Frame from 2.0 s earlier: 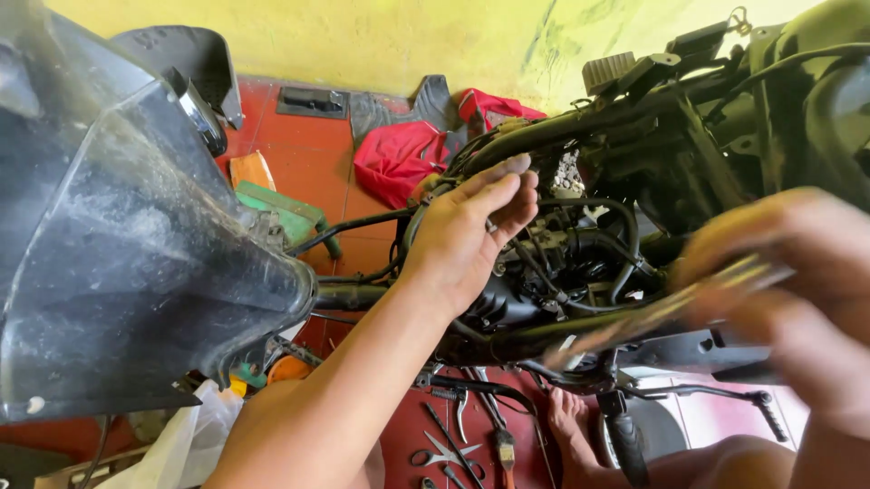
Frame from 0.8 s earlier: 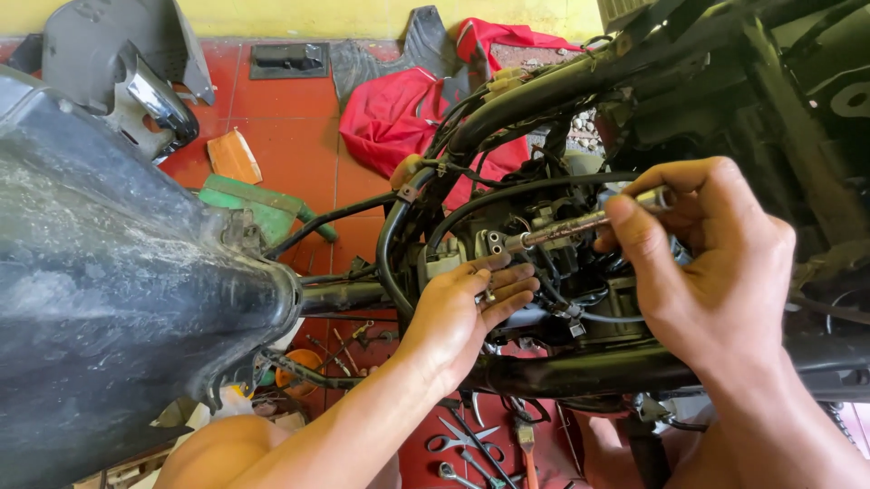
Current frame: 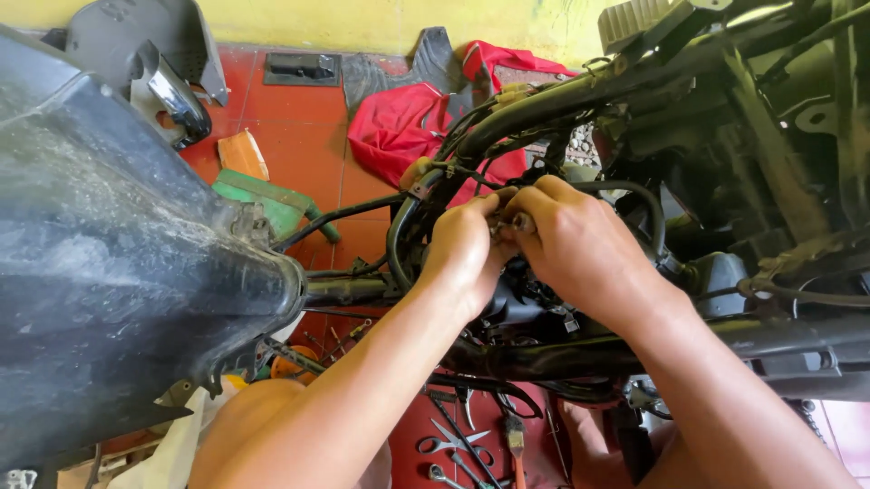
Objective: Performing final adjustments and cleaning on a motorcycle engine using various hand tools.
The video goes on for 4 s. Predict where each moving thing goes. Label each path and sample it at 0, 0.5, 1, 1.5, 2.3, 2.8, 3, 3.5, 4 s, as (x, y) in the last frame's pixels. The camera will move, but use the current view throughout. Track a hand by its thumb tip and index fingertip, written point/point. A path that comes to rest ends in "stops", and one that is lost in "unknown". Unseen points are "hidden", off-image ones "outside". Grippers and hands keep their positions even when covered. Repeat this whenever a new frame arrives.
long metal socket wrench: (519, 224) (510, 188) (496, 209) (484, 197) (487, 218) (511, 193) (507, 205) (514, 218) (515, 208)
small metal bolt: (491, 224) (460, 197) (430, 170) (445, 187) hidden hidden hidden hidden hidden
left hand: (495, 198)/(515, 193) (436, 157)/(452, 149) (416, 151)/(440, 141) (429, 161)/(460, 148) (474, 183)/(485, 187) (453, 180)/(483, 174) (445, 178)/(477, 170) (446, 173)/(479, 164) (450, 171)/(484, 162)
right hand: (521, 229)/(517, 214) (494, 200)/(520, 197) (496, 226)/(506, 218) (446, 198)/(441, 178) (462, 224)/(482, 220) (483, 218)/(507, 211) (481, 234)/(509, 228) (499, 243)/(500, 241) (509, 226)/(515, 207)

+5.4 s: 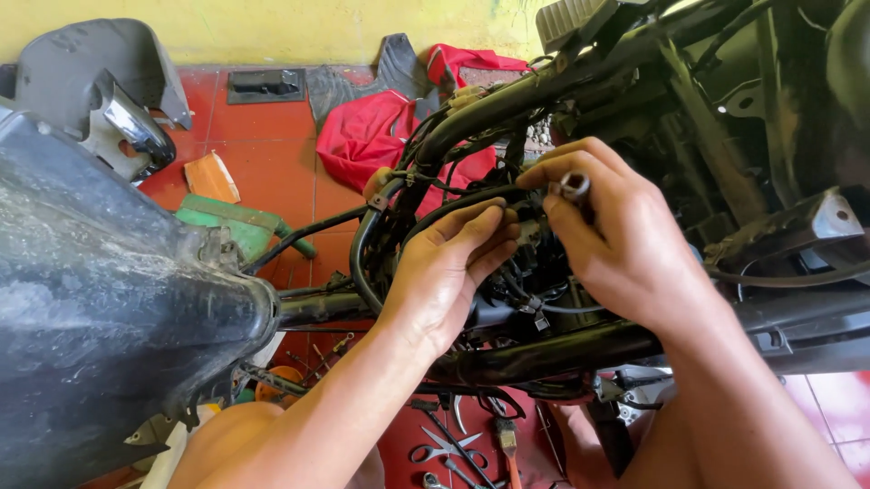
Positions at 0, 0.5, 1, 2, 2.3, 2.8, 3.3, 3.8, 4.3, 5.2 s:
long metal socket wrench: (560, 192) (597, 175) (588, 180) (514, 259) (500, 261) (494, 260) (492, 253) (494, 250) (504, 251) (489, 252)
left hand: (494, 213)/(501, 206) (472, 212)/(470, 215) (468, 208)/(467, 215) (461, 276)/(473, 272) (459, 280)/(471, 273) (466, 282)/(477, 278) (461, 281)/(473, 277) stops
right hand: (551, 203)/(527, 181) (609, 148)/(615, 161) (605, 156)/(610, 163) (499, 265)/(518, 253) (498, 264)/(518, 258) (503, 248)/(518, 253) (493, 249)/(517, 234) (494, 229)/(532, 225) (495, 257)/(494, 231) (487, 233)/(516, 218)

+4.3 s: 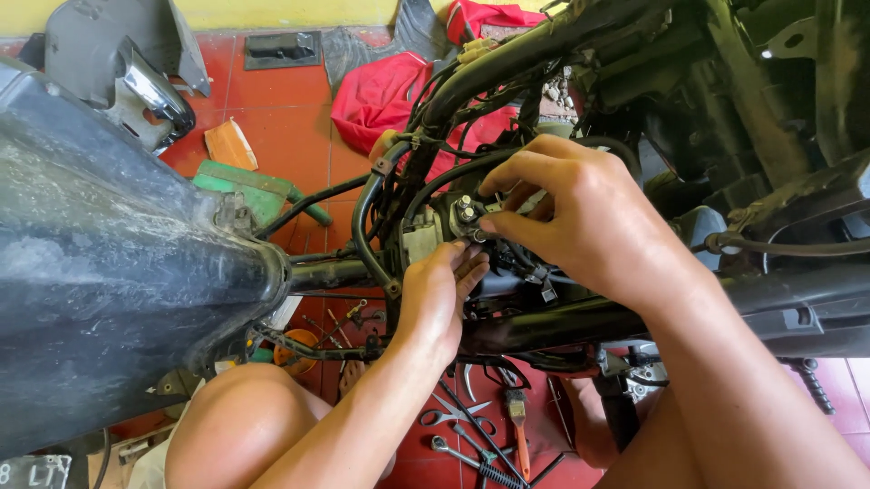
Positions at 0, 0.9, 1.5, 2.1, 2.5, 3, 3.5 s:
right hand: (488, 219)/(487, 191) (482, 195)/(514, 178) (469, 201)/(516, 178) (493, 198)/(512, 181) (514, 196)/(497, 162) (474, 191)/(522, 171) (479, 198)/(545, 202)

